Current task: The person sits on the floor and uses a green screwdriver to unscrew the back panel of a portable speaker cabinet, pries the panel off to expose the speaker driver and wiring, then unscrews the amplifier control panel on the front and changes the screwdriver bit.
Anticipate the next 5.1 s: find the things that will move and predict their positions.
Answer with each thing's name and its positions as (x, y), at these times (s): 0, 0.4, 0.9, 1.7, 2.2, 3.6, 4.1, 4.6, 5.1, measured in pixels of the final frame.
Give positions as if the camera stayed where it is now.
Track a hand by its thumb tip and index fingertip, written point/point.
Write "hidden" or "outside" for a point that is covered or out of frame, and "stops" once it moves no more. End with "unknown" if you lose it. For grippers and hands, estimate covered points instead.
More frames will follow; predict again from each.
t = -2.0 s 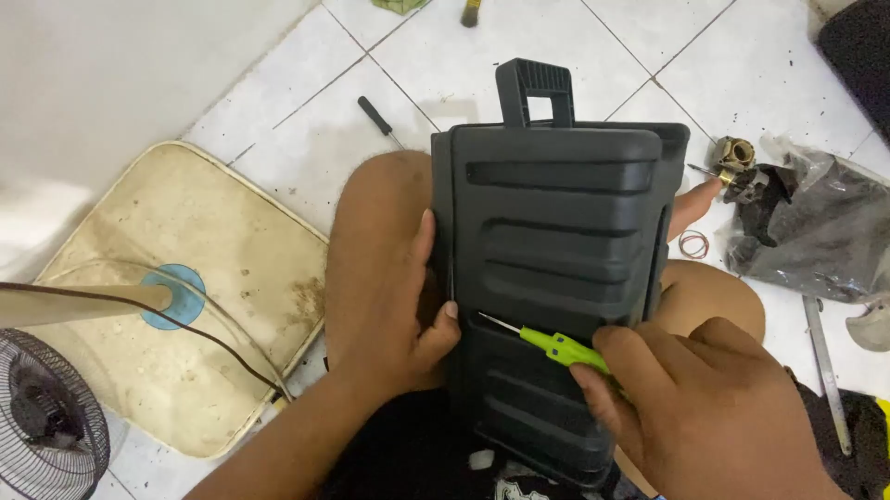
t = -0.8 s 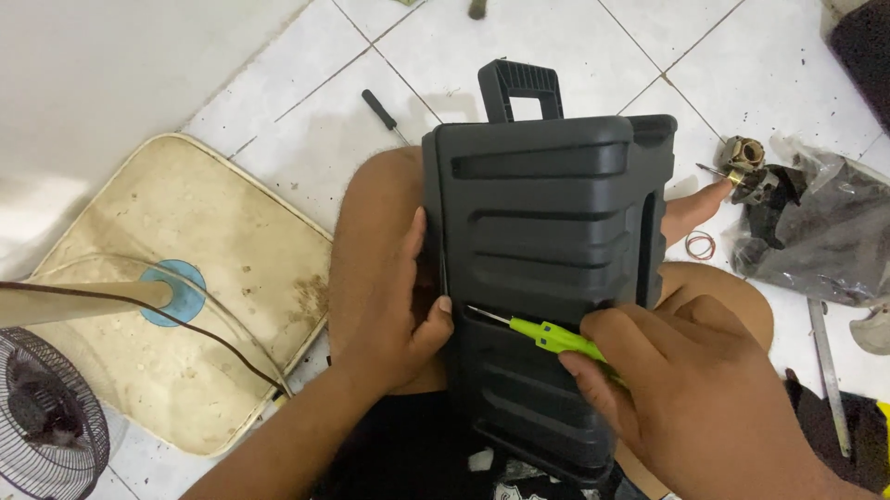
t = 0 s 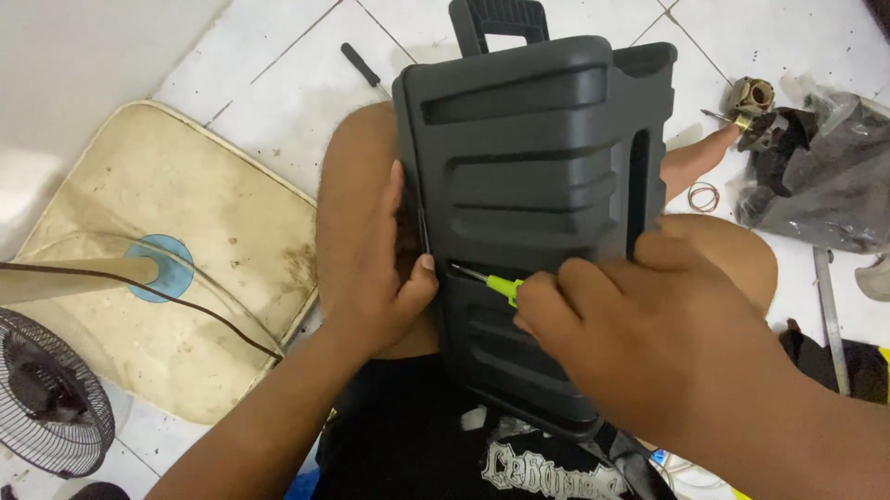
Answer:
black plastic speaker cabinet: (528, 222) (524, 210) (523, 198) (535, 169) (524, 171) (518, 217) (518, 222) stops
green screwdriver: (505, 287) (472, 274) hidden hidden hidden (501, 287) (520, 293) stops
left hand: (428, 261)/(397, 168) (423, 257)/(398, 172) (411, 253)/(398, 172) (433, 244)/(413, 166) (425, 242)/(399, 168) (420, 258)/(398, 175) stops
right hand: (547, 308)/(561, 303) (546, 287)/(546, 292) (518, 269)/(509, 273) (488, 274)/(505, 290) (495, 282)/(508, 272) (540, 321)/(541, 287) (521, 318)/(571, 294) (541, 301)/(567, 287) (536, 319)/(545, 284)

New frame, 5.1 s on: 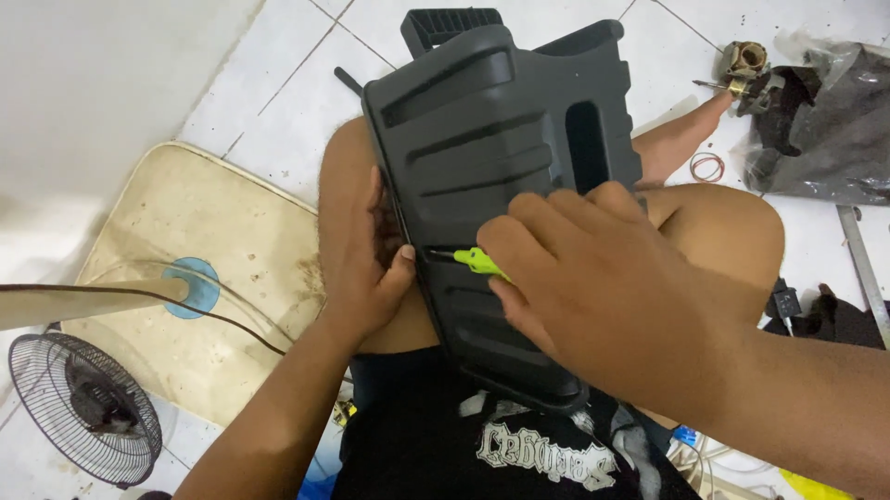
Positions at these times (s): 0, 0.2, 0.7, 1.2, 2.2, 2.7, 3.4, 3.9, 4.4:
green screwdriver: (480, 260) (482, 257) (490, 258) (489, 256) (516, 260) stops
right hand: (502, 283)/(500, 245) (480, 279)/(516, 242) (485, 267)/(539, 243) (505, 256)/(539, 244) (545, 302)/(529, 252) (539, 298)/(586, 256) (551, 287)/(568, 242) (552, 290)/(563, 251) (555, 297)/(550, 256)

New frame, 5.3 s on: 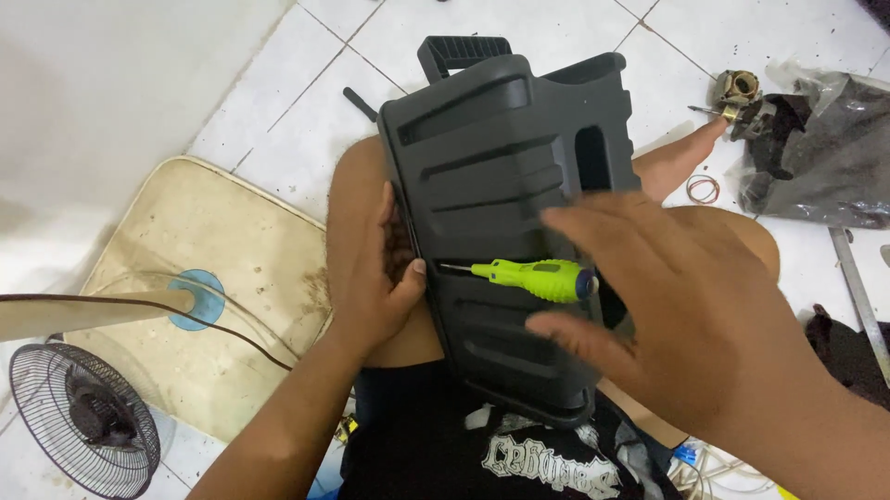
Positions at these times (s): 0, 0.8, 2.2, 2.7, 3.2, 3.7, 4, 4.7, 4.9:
black plastic speaker cabinet: (510, 228) (511, 227) (518, 227) (515, 229) (514, 234) (516, 230) (516, 213) (525, 214) (531, 213)
green screwdriver: (528, 276) (526, 274) (584, 253) (561, 259) (560, 263) (567, 258) (544, 243) (572, 226) (588, 217)
left hand: (421, 266)/(394, 191) (421, 267)/(395, 191) (426, 261)/(395, 199) (443, 304)/(442, 265) (443, 292)/(451, 267) (461, 303)/(458, 261) (465, 292)/(456, 256) (504, 294)/(504, 258) (533, 293)/(522, 261)
right hand: (544, 328)/(551, 237) (555, 299)/(569, 266) (626, 266)/(623, 236) (618, 260)/(597, 242) (618, 262)/(595, 247) (626, 259)/(601, 242) (604, 252)/(583, 230) (623, 246)/(609, 227) (646, 240)/(627, 223)

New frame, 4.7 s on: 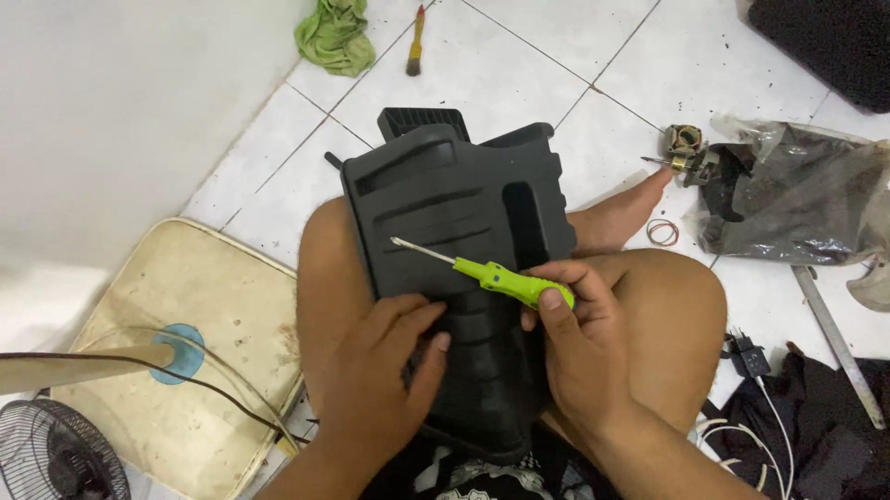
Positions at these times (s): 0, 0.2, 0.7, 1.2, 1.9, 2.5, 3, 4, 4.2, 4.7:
black plastic speaker cabinet: (456, 271) (457, 270) (456, 267) (457, 260) (454, 274) (493, 286) (632, 300) (484, 283) (495, 268) (530, 265)
green screwdriver: (501, 279) (515, 271) (509, 264) (509, 261) (527, 261) (593, 265) (591, 260) (587, 250) (614, 263) (552, 436)
left hand: (440, 344)/(440, 311) (463, 342)/(452, 313) (483, 327)/(475, 315) (459, 328)/(463, 331) (482, 309)/(478, 310) (252, 154)/(259, 140) (416, 156)/(419, 151) (423, 387)/(399, 304) (426, 383)/(403, 301) (440, 352)/(432, 281)
right hand: (545, 295)/(534, 278) (564, 289)/(550, 274) (537, 296)/(527, 268) (538, 288)/(525, 265) (560, 284)/(543, 265) (619, 284)/(595, 267) (765, 362)/(766, 338) (593, 286)/(589, 261) (622, 305)/(625, 278) outside/(584, 454)

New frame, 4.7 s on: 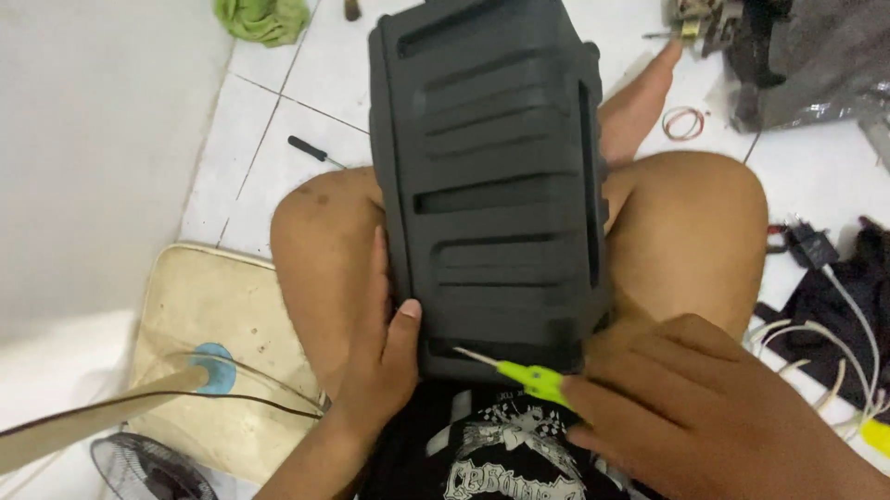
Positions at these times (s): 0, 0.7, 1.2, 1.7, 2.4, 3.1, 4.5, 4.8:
black plastic speaker cabinet: (494, 192) (492, 188) (492, 187) (506, 179) (482, 173) (480, 177) (479, 171) (468, 183)
green screwdriver: (537, 379) (500, 364) (501, 368) (462, 349) hidden hidden (425, 351) (426, 348)
left hand: (410, 310)/(386, 236) (403, 308)/(388, 233) (404, 308)/(390, 235) (404, 285)/(394, 222) (424, 358)/(425, 325) (451, 372)/(448, 340) (448, 362)/(446, 333) (434, 378)/(445, 315)
right hand: (581, 449)/(572, 394) (534, 421)/(526, 367) (521, 408)/(532, 376) (490, 395)/(501, 390) (397, 397)/(349, 334) (469, 389)/(443, 362) (467, 387)/(441, 374) (476, 383)/(432, 385)

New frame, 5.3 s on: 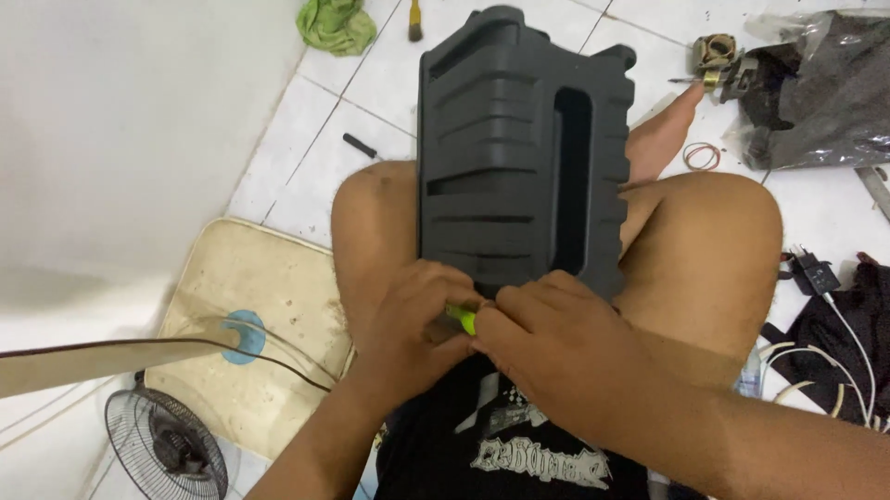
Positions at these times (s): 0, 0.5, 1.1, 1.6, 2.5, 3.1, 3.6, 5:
black plastic speaker cabinet: (523, 167) (508, 171) (505, 172) (496, 173) (520, 184) (526, 182) (515, 179) (521, 177)
green screwdriver: (464, 319) (451, 330) (452, 319) (458, 326) (494, 322) (501, 322) (498, 322) (451, 315)
left hand: (488, 345)/(473, 307) (466, 354)/(478, 300) (449, 349)/(460, 300) (463, 354)/(465, 299) (444, 343)/(423, 265) (449, 343)/(425, 265) (447, 343)/(406, 252) (468, 337)/(462, 217)
right hand: (485, 349)/(481, 333) (455, 369)/(459, 334) (458, 362)/(433, 337) (465, 356)/(454, 319) (548, 382)/(515, 325) (535, 368)/(516, 301) (522, 381)/(524, 307) (490, 352)/(461, 306)

